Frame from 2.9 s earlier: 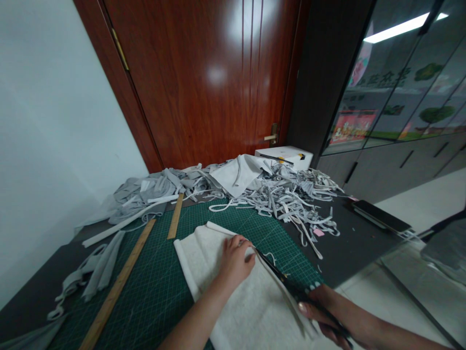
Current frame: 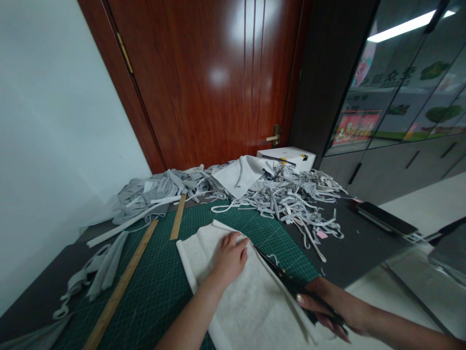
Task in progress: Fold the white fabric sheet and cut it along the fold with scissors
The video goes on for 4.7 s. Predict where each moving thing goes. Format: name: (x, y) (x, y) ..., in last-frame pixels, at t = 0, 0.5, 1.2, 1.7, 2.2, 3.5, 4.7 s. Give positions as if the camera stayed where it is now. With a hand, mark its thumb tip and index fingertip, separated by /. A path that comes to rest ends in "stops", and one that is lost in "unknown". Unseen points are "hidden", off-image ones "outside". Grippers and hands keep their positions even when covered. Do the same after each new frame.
black tailor scissors: (297, 287) (297, 286) (291, 281) (292, 283) (292, 283) (311, 299) (297, 286)
left hand: (244, 250)/(250, 240) (244, 250)/(249, 239) (244, 250)/(249, 240) (244, 250)/(249, 239) (244, 250)/(249, 239) (246, 254)/(255, 249) (246, 253)/(256, 246)
right hand: (296, 295)/(316, 315) (297, 292)/(316, 313) (290, 288)/(312, 308) (289, 291)/(311, 310) (289, 289)/(310, 311) (322, 312)/(333, 321) (298, 297)/(322, 313)

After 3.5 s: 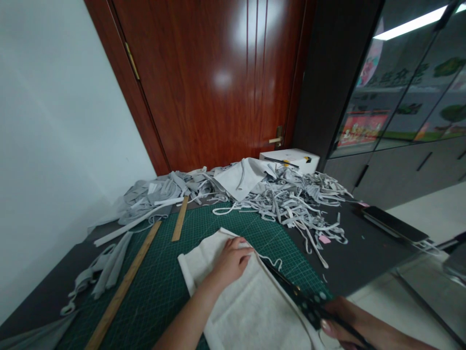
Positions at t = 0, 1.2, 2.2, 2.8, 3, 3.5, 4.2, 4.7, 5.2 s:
black tailor scissors: (310, 306) (297, 292) (294, 289) (294, 291) (295, 292) (292, 289) (285, 280) stops
left hand: (246, 257)/(255, 252) (246, 256)/(256, 249) (246, 256)/(250, 244) (247, 256)/(248, 248) (247, 256)/(249, 247) (247, 257)/(249, 244) (248, 258)/(247, 243) (248, 258)/(247, 243) (247, 258)/(245, 239)
right hand: (321, 321)/(333, 330) (297, 304)/(322, 321) (294, 299)/(318, 322) (294, 299)/(315, 322) (294, 302)/(315, 322) (293, 295)/(313, 317) (284, 287)/(299, 301) (283, 288)/(300, 306) (284, 290)/(300, 302)

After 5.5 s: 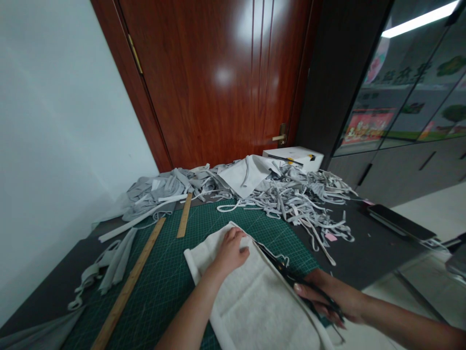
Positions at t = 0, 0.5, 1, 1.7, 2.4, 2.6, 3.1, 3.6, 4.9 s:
black tailor scissors: (294, 277) (291, 273) (287, 270) (287, 270) (282, 264) (284, 265) (283, 265) (283, 265) (279, 262)
left hand: (246, 250)/(250, 238) (245, 248)/(249, 235) (246, 249)/(249, 235) (246, 248)/(247, 232) stops
right hand: (294, 285)/(308, 296) (291, 280)/(307, 294) (284, 273)/(302, 288) (286, 277)/(303, 290) (280, 269)/(296, 281) (281, 270)/(298, 284) (279, 269)/(299, 285) (279, 271)/(298, 284) (277, 265)/(293, 279)

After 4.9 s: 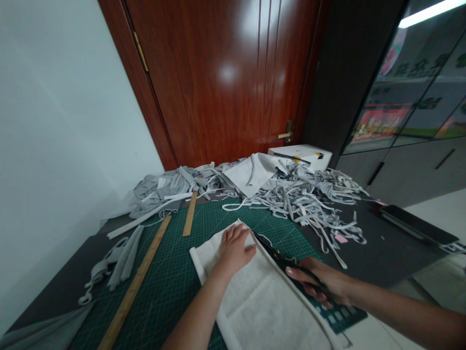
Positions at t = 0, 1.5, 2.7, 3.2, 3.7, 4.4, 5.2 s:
black tailor scissors: (288, 263) (287, 263) (285, 261) (281, 257) (285, 260) (281, 255) (279, 253)
right hand: (286, 267)/(301, 281) (283, 269)/(303, 282) (279, 266)/(300, 280) (278, 261)/(298, 276) (282, 264)/(305, 280) (277, 260)/(299, 275) (274, 259)/(297, 274)

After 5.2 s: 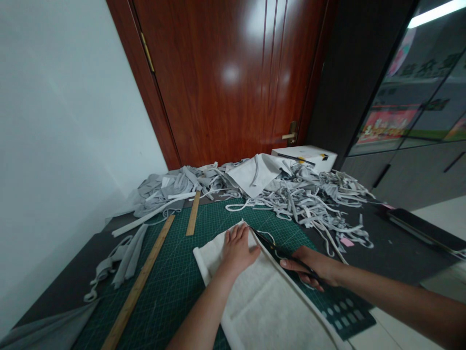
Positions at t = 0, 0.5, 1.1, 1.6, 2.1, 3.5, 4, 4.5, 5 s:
black tailor scissors: (284, 255) (284, 256) (283, 254) (283, 254) (281, 252) (278, 250) (274, 247) (273, 244) (271, 243)
right hand: (279, 261)/(303, 276) (279, 261)/(298, 273) (276, 257)/(298, 271) (279, 258)/(298, 270) (275, 257)/(298, 271) (272, 255)/(292, 265) (268, 253)/(288, 261) (268, 248)/(285, 259) (265, 246)/(282, 256)

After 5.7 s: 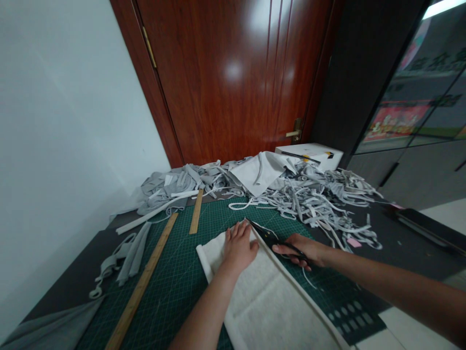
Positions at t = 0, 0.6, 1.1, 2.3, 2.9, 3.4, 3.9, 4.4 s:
folded white fabric sheet: (264, 292) (264, 291) (264, 292) (264, 291) (254, 286) (259, 288) (249, 301) (263, 295)
black tailor scissors: (277, 242) (277, 242) (278, 244) (277, 242) (306, 227) (304, 238) (299, 238) (308, 242)
left hand: (254, 242)/(251, 225) (254, 241)/(251, 225) (256, 242)/(251, 224) (255, 242)/(250, 226) (229, 230)/(226, 218) (259, 328)/(263, 304) outside (248, 349)/(275, 310)
right hand: (272, 246)/(291, 256) (271, 252)/(294, 258) (272, 252)/(294, 259) (269, 247)/(290, 256) (305, 241)/(317, 243) (316, 254)/(317, 248) (306, 253)/(306, 246) (294, 259)/(283, 249)

